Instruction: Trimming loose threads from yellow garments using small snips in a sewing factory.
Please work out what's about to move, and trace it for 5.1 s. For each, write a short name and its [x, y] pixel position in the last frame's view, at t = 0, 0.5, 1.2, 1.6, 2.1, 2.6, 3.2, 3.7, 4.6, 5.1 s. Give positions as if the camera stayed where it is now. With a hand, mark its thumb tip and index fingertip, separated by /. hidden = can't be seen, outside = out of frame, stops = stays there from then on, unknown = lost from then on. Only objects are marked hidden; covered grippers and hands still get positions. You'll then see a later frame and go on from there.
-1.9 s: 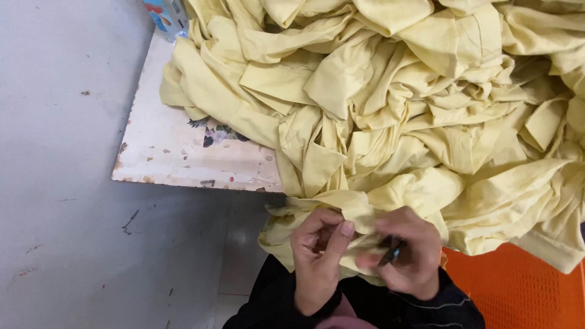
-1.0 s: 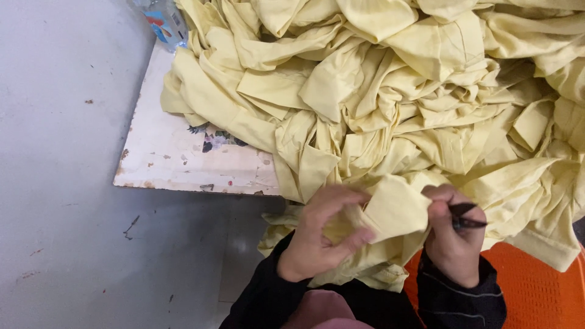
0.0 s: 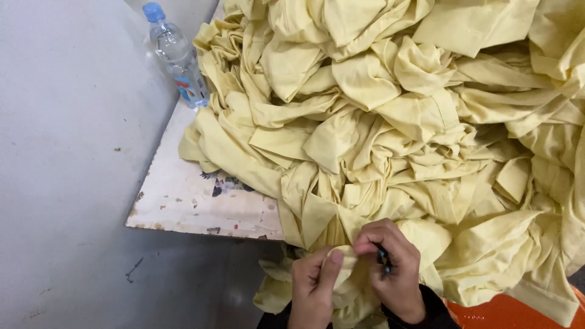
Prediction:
small black thread snips with teal handle: [384, 259] [372, 253] [398, 245] [404, 248] [414, 266] [418, 248] [480, 233] [449, 260] [392, 273] [387, 272]
yellow garment with white size label: [352, 279] [353, 278] [351, 278] [348, 273] [354, 270] [347, 261] [374, 262] [368, 274] stops
left hand: [339, 251]/[335, 278] [331, 244]/[330, 274] [328, 247]/[319, 280] [333, 249]/[320, 276] [340, 250]/[335, 269] [285, 211]/[288, 227] [329, 212]/[290, 176] [356, 217]/[372, 236] [357, 231]/[340, 256] [359, 233]/[346, 259]
right hand: [369, 251]/[356, 247] [358, 255]/[369, 238] [363, 243]/[386, 205] [376, 230]/[377, 227] [386, 254]/[384, 268] [400, 242]/[404, 217] [448, 241]/[460, 265] [408, 234]/[403, 230] [383, 281]/[383, 262] [373, 278]/[373, 266]

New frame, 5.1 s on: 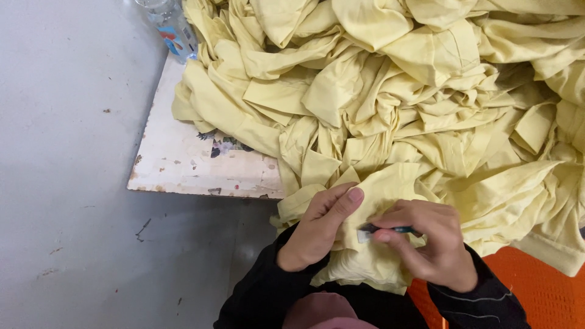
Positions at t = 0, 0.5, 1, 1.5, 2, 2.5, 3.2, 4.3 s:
small black thread snips with teal handle: [388, 229] [448, 197] [435, 203] [420, 218] [383, 229] [383, 224] [433, 202] [455, 223]
yellow garment with white size label: [367, 233] [362, 232] [358, 231] [355, 227] [351, 225] [351, 222] [344, 215] [363, 229]
left hand: [359, 190]/[345, 217] [340, 191]/[356, 188] [347, 217]/[347, 185] [328, 206]/[324, 182] [326, 208]/[322, 182] [329, 210]/[329, 192] [286, 158]/[274, 158] [335, 195]/[344, 175]
right hand: [373, 235]/[374, 223] [417, 177]/[418, 170] [406, 184]/[405, 179] [401, 218]/[419, 189] [373, 233]/[371, 220] [372, 229]/[366, 223] [404, 205]/[396, 202] [426, 204]/[428, 198]

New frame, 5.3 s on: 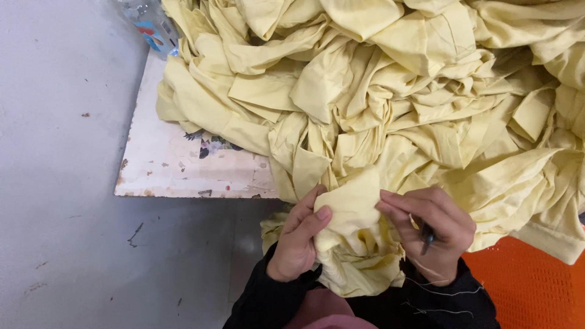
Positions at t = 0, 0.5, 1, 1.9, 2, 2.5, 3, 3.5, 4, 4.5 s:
small black thread snips with teal handle: [426, 235] [412, 213] [386, 200] [431, 210] [442, 224] [427, 214] [435, 227] [415, 212] [505, 195] hidden
yellow garment with white size label: [356, 236] [353, 235] [352, 235] [359, 239] [359, 240] [356, 240] [358, 238] [360, 238] [375, 237] [423, 204]
left hand: [327, 211]/[335, 191] [319, 203]/[324, 189] [319, 204]/[326, 191] [354, 215]/[336, 219] [353, 216]/[335, 219] [348, 210]/[327, 216] [337, 201]/[320, 175] [337, 204]/[322, 177] [369, 234]/[347, 215] [336, 217]/[313, 182]
right hand: [378, 209]/[389, 197] [391, 216]/[414, 196] [376, 205]/[388, 199] [408, 199]/[398, 194] [403, 208]/[404, 199] [406, 205]/[417, 189] [400, 211]/[406, 208] [391, 217]/[405, 188] [462, 181]/[447, 188] outside/[559, 3]

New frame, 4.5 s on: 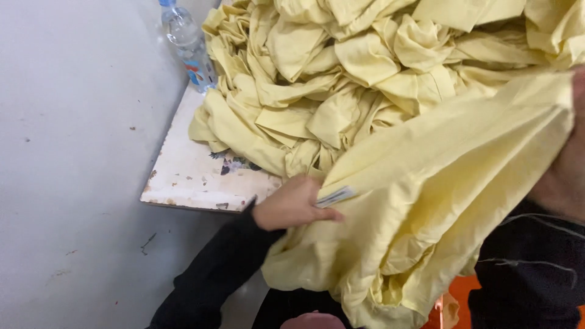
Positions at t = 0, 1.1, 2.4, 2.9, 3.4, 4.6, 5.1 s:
small black thread snips with teal handle: hidden [413, 115] hidden hidden hidden [404, 161] [375, 161]
yellow garment with white size label: [416, 206] [361, 189] [377, 168] [372, 178] [368, 186] [347, 192] [341, 202]
left hand: [342, 220]/[322, 194] outside [162, 36]/[172, 45] [204, 99]/[228, 92] [322, 192]/[304, 151] [253, 142]/[267, 153] [245, 140]/[262, 154]
right hand: outside/[499, 61] [351, 108]/[382, 127] unknown

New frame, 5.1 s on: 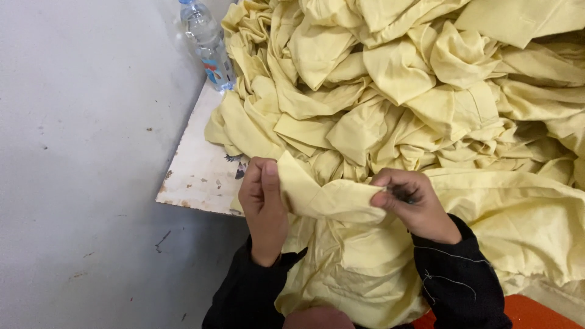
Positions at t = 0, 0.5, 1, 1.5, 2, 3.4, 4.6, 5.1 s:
small black thread snips with teal handle: [401, 193] [409, 190] [455, 200] [482, 217] [436, 209] [541, 244] [425, 266] [423, 239]
yellow garment with white size label: [361, 238] [363, 244] [362, 238] [359, 229] [368, 244] [382, 244] [374, 256] [376, 256]
left hand: [261, 165]/[278, 179] [369, 224]/[337, 134] [281, 154]/[279, 169] [281, 176]/[268, 185] [394, 223]/[386, 199] [379, 200]/[393, 192] [393, 232]/[397, 228] [390, 226]/[393, 234]
right hand: [367, 196]/[370, 185] [374, 187]/[371, 183] [420, 207]/[420, 201] [485, 188]/[470, 201] [397, 209]/[399, 197] [533, 222]/[524, 228] [402, 228]/[405, 226] [404, 239]/[421, 221]

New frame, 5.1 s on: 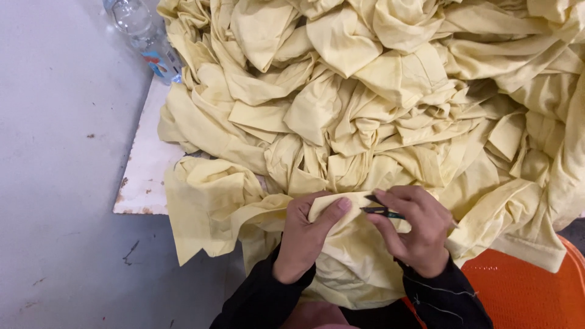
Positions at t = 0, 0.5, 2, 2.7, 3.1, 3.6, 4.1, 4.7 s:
small black thread snips with teal handle: [384, 209] [377, 205] hidden [356, 259] outside [428, 190] [411, 212] [405, 235]
yellow garment with white size label: [338, 233] [336, 234] [324, 243] [291, 259] [280, 254] [291, 241] [315, 267] [316, 264]
left hand: [348, 201]/[354, 209] [350, 202]/[352, 212] [230, 226]/[199, 204] [247, 268]/[238, 249] [226, 264]/[220, 252] [179, 267]/[177, 256] [150, 292]/[144, 274] [342, 276]/[347, 267]

